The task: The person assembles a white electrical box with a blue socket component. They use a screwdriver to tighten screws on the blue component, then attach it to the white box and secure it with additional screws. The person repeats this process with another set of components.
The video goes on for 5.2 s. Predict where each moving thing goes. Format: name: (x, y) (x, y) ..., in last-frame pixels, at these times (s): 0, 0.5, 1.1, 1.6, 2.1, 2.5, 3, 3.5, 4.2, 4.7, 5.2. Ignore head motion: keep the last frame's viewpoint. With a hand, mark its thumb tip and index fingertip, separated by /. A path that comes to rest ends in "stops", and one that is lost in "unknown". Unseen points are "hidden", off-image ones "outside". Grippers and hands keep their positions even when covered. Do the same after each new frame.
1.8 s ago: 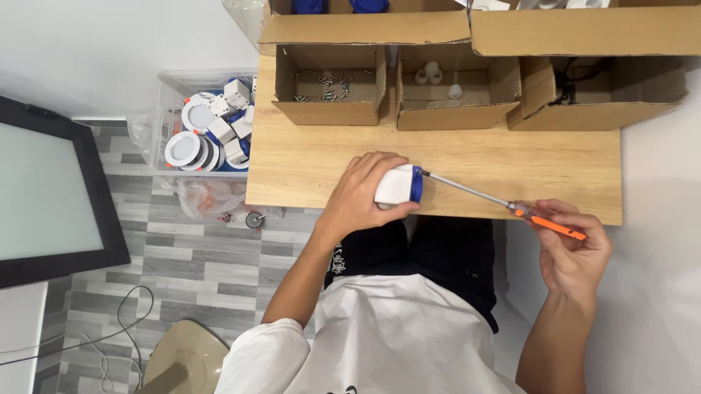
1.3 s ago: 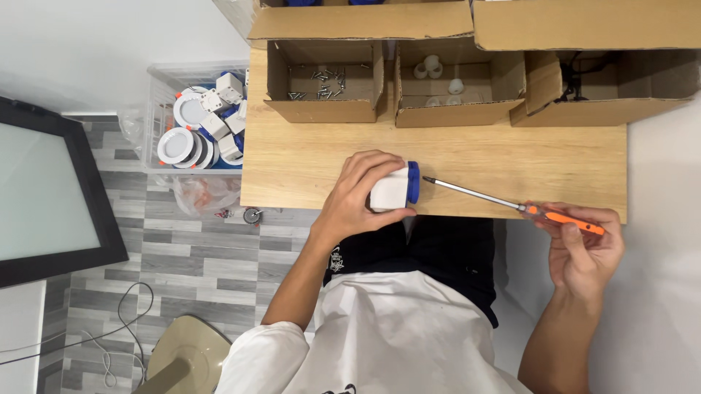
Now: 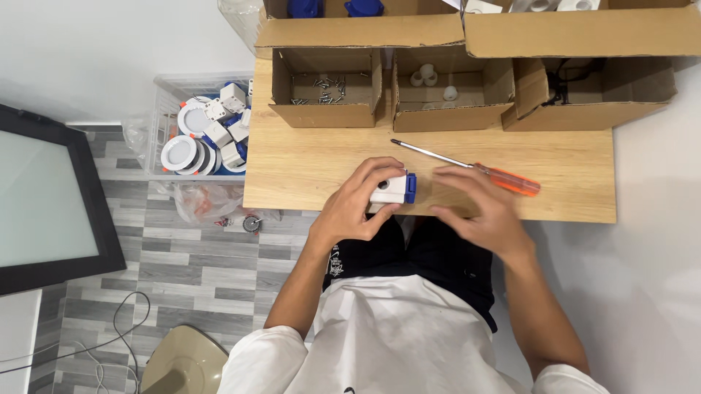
orange-handled screwdriver: (468, 166) (468, 166) (468, 166) (468, 166) (468, 166) (468, 166) (468, 166) (468, 166) (468, 166) (466, 170) (470, 265)
white electrical box: (389, 188) (389, 187) (372, 171) stops
blue and black lidded socket: (411, 188) (412, 183) (427, 197) (404, 240) (405, 236) (406, 240) (407, 240) (411, 242) (404, 239) (404, 228) (408, 227)
black rubber gasket: hidden hidden (433, 196) (401, 240) (406, 235) (410, 238) (414, 235) (441, 225) hidden hidden hidden
left hand: (402, 210)/(408, 178) (404, 208)/(406, 175) (379, 225)/(371, 207) (409, 266)/(399, 215) (390, 239)/(406, 209) (393, 238)/(418, 215) (394, 240)/(416, 222) (394, 240)/(419, 224) (394, 237)/(414, 225) (386, 231)/(411, 211) (394, 234)/(416, 215)
right hand: (433, 212)/(435, 185) (409, 199)/(409, 177) (444, 206)/(444, 183) (431, 262)/(432, 239) (417, 260)/(421, 255) (418, 265)/(418, 262) (426, 251)/(426, 249) (455, 230)/(460, 232) (562, 129)/(563, 122) (466, 179)/(452, 171) (471, 270)/(466, 247)

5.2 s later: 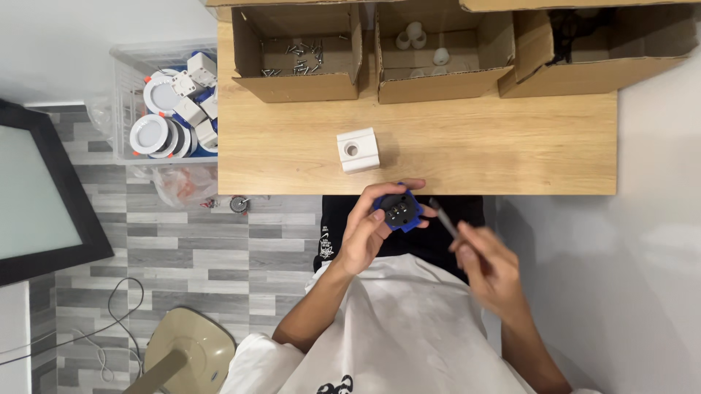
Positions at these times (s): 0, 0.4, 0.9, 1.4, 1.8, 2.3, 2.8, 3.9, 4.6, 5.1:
orange-handled screwdriver: (466, 245) (451, 252) (450, 251) (443, 251) (440, 250) (446, 247) (449, 245) (437, 248) (423, 267) (420, 271)
blue and black lidded socket: (400, 210) (402, 214) (397, 210) (389, 208) (383, 206) (392, 206) (399, 204) (388, 204) (393, 215) (385, 217)
left hand: (384, 218)/(408, 196) (387, 222)/(416, 202) (415, 231)/(414, 197) (401, 223)/(404, 197) (392, 220)/(396, 193) (401, 221)/(407, 192) (406, 219)/(414, 192) (394, 219)/(402, 191) (403, 229)/(410, 203) (396, 233)/(400, 208)
right hand: (467, 250)/(462, 227) (451, 265)/(442, 244) (451, 260)/(435, 241) (441, 257)/(429, 238) (440, 255)/(426, 237) (449, 250)/(433, 236) (457, 251)/(439, 237) (441, 256)/(425, 240) (431, 276)/(413, 256) (432, 276)/(409, 258)

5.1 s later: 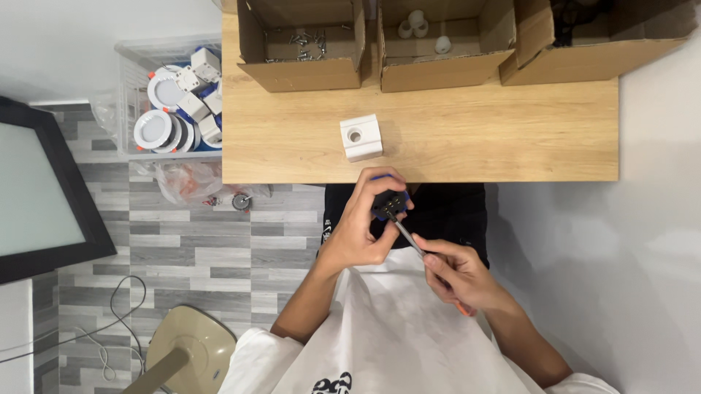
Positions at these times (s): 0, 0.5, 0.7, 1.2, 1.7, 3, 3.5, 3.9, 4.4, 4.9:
orange-handled screwdriver: (425, 257) (487, 193) (497, 153) (484, 141) stops
blue and black lidded socket: (390, 202) (351, 201) (356, 206) (376, 230) (394, 214) (411, 227) (404, 224) (403, 219) (404, 208) (414, 213)
left hand: (401, 218)/(405, 192) (367, 224)/(356, 179) (378, 235)/(363, 190) (371, 263)/(372, 214) (374, 205)/(408, 193) (393, 198)/(425, 225) (391, 196)/(419, 216) (384, 195)/(417, 203) (415, 228)/(414, 190) (436, 248)/(417, 192)
right hand: (436, 264)/(414, 245) (485, 203)/(475, 180) (490, 163)/(476, 152) (464, 149)/(459, 139) (406, 248)/(413, 212) (454, 198)/(447, 219) (433, 217)/(431, 216) (404, 242)/(411, 218) (420, 239)/(427, 209) (441, 222)/(438, 200)

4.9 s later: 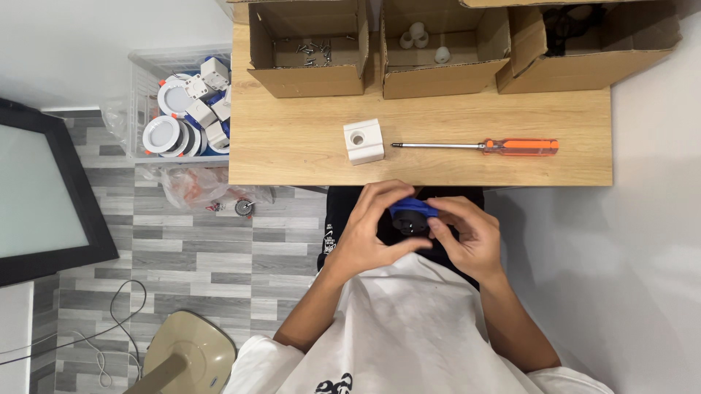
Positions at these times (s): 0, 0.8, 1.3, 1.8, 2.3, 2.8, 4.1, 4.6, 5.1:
left hand: (432, 247)/(415, 192) (422, 236)/(418, 204) (416, 229)/(414, 193) (422, 242)/(409, 189) (419, 243)/(413, 199) (425, 248)/(407, 189) (420, 232)/(410, 191) (418, 235)/(408, 215) (417, 233)/(410, 193)
right hand: (438, 224)/(435, 203) (437, 229)/(438, 200) (432, 238)/(435, 210) (443, 225)/(444, 208) (445, 236)/(447, 208) (437, 233)/(444, 208) (418, 235)/(421, 213) (428, 229)/(439, 199) (428, 228)/(426, 233)

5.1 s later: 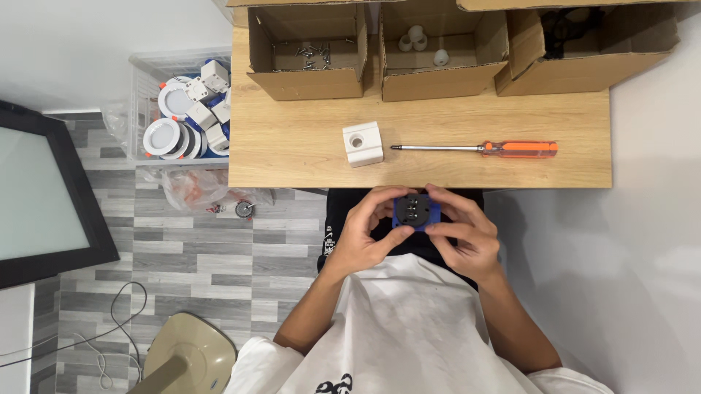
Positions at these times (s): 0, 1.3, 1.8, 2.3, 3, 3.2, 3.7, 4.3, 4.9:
white electrical box: (363, 144) (363, 144) (361, 144) (404, 210) (411, 229) (419, 233) (394, 219) (399, 222) (394, 207)
blue and black lidded socket: (415, 211) outside outside outside hidden hidden hidden hidden hidden
left hand: (416, 234)/(410, 194) (298, 13)/outside (372, 176)/(352, 122) (403, 233)/(409, 220) (403, 251)/(392, 206) (421, 269)/(401, 220) (390, 254)/(373, 200) (389, 253)/(386, 200) (403, 245)/(369, 189)
right hand: (427, 230)/(425, 234) (435, 227)/(428, 205) (425, 222)/(418, 202) (417, 234)/(416, 184) (418, 277)/(438, 205) (446, 249)/(428, 203) (397, 257)/(417, 199) (444, 250)/(428, 200) (410, 243)/(407, 188)

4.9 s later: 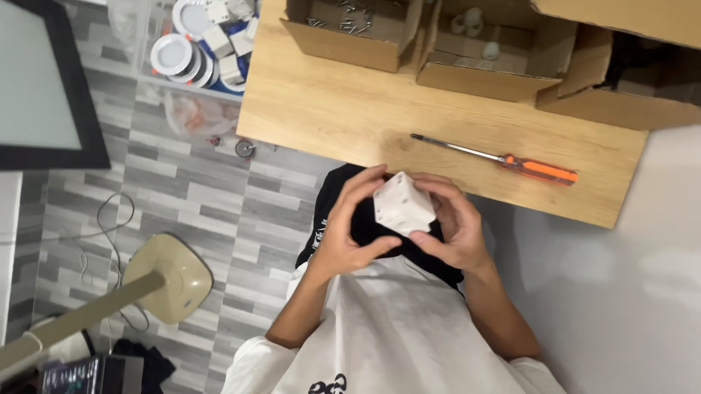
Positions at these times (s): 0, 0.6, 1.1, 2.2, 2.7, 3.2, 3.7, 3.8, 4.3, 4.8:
white electrical box: (403, 205) (390, 186) (381, 199) (401, 207) (399, 194) (405, 196) (404, 187) (405, 188) outside hidden
left hand: (403, 248)/(385, 184) (395, 215)/(394, 170) (373, 233)/(373, 171) (396, 236)/(392, 175) (398, 228)/(381, 189) (387, 224)/(394, 166) (398, 213)/(398, 182) (401, 215)/(402, 183) (407, 242)/(413, 214) (405, 252)/(411, 224)
right hand: (408, 242)/(420, 187) (419, 220)/(425, 166) (376, 239)/(415, 176) (391, 243)/(417, 191) (427, 217)/(428, 163) (398, 234)/(425, 178) (420, 214)/(417, 167) (416, 214)/(426, 166) (649, 81)/outside unknown

